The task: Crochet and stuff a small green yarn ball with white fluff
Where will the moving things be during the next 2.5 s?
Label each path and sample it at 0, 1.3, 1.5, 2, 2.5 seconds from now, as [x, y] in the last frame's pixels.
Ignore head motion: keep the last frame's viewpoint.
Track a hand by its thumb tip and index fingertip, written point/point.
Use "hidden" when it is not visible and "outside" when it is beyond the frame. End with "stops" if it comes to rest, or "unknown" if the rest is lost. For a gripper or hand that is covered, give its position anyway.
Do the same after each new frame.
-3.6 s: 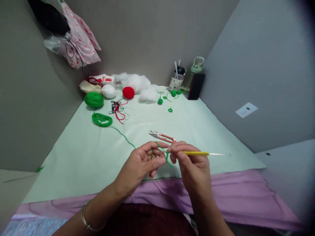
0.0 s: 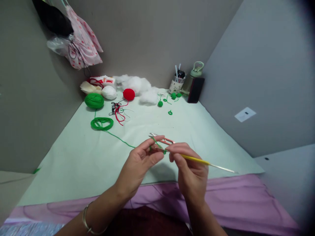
yellow-handled crochet hook: [198, 160] [196, 157] [194, 155] [187, 147] [189, 142]
left hand: [163, 151]/[164, 137] [163, 148]/[167, 140] [169, 158]/[168, 141] [167, 159]/[165, 142] [166, 160]/[166, 145]
right hand: [174, 153]/[169, 152] [176, 151]/[172, 150] [175, 150]/[171, 150] [178, 144]/[172, 147] [182, 141]/[175, 149]

